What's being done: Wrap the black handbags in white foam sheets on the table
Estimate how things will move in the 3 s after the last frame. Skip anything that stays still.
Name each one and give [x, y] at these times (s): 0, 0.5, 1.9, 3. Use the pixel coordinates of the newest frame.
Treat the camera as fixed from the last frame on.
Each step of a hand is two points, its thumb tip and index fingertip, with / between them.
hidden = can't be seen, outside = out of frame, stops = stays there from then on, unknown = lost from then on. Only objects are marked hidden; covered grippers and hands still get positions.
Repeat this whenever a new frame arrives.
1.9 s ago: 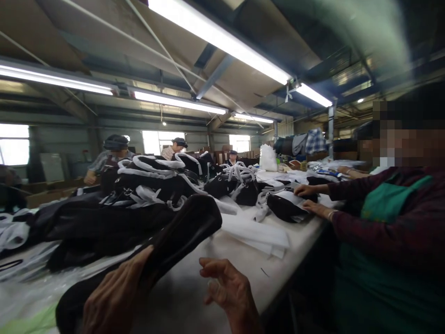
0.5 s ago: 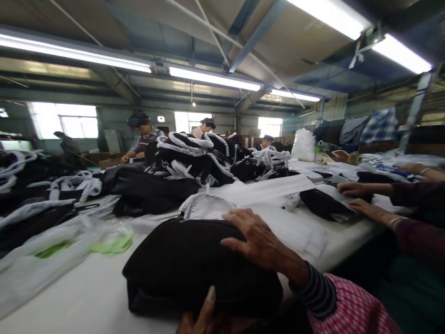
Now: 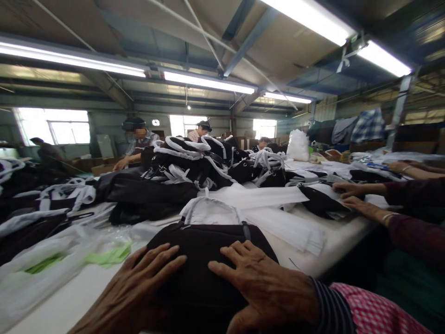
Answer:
black handbag: [205, 264] [205, 271] [204, 261] [223, 247]
left hand: [162, 284]/[183, 263] [155, 301]/[180, 280] [183, 304]/[187, 289] [213, 230]/[226, 225]
right hand: [224, 322]/[208, 263] [249, 299]/[230, 282] [215, 282]/[196, 273] unknown

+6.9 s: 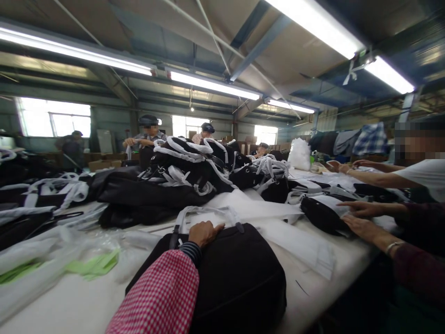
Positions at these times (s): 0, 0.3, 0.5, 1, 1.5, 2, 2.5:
black handbag: hidden hidden hidden [216, 270] [219, 275] [216, 283] [212, 293]
long white foam strip: [207, 219] [207, 219] [200, 219] [203, 217] [216, 209] [210, 242] [212, 246]

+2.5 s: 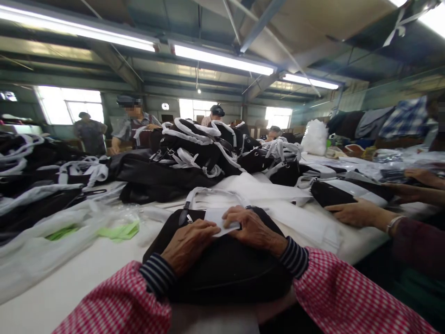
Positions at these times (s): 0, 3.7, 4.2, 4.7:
black handbag: [219, 258] hidden hidden [219, 245]
long white foam strip: [220, 221] hidden hidden [229, 243]

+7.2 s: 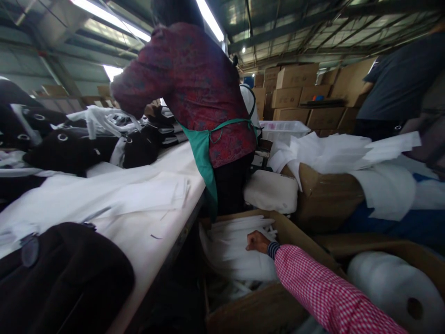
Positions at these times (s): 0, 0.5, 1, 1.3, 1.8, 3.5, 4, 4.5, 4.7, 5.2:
short white foam sheet: [240, 239] [239, 220] outside [86, 328] outside outside outside outside outside outside
right hand: [242, 243]/[246, 244] [254, 224]/[253, 229] outside unknown

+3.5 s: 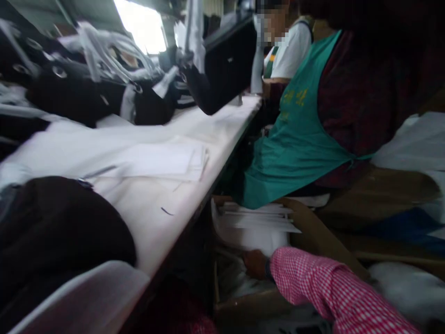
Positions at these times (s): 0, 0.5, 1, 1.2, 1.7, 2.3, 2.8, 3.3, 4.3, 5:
short white foam sheet: [87, 299] [87, 299] [87, 299] [87, 299] outside hidden hidden hidden hidden hidden

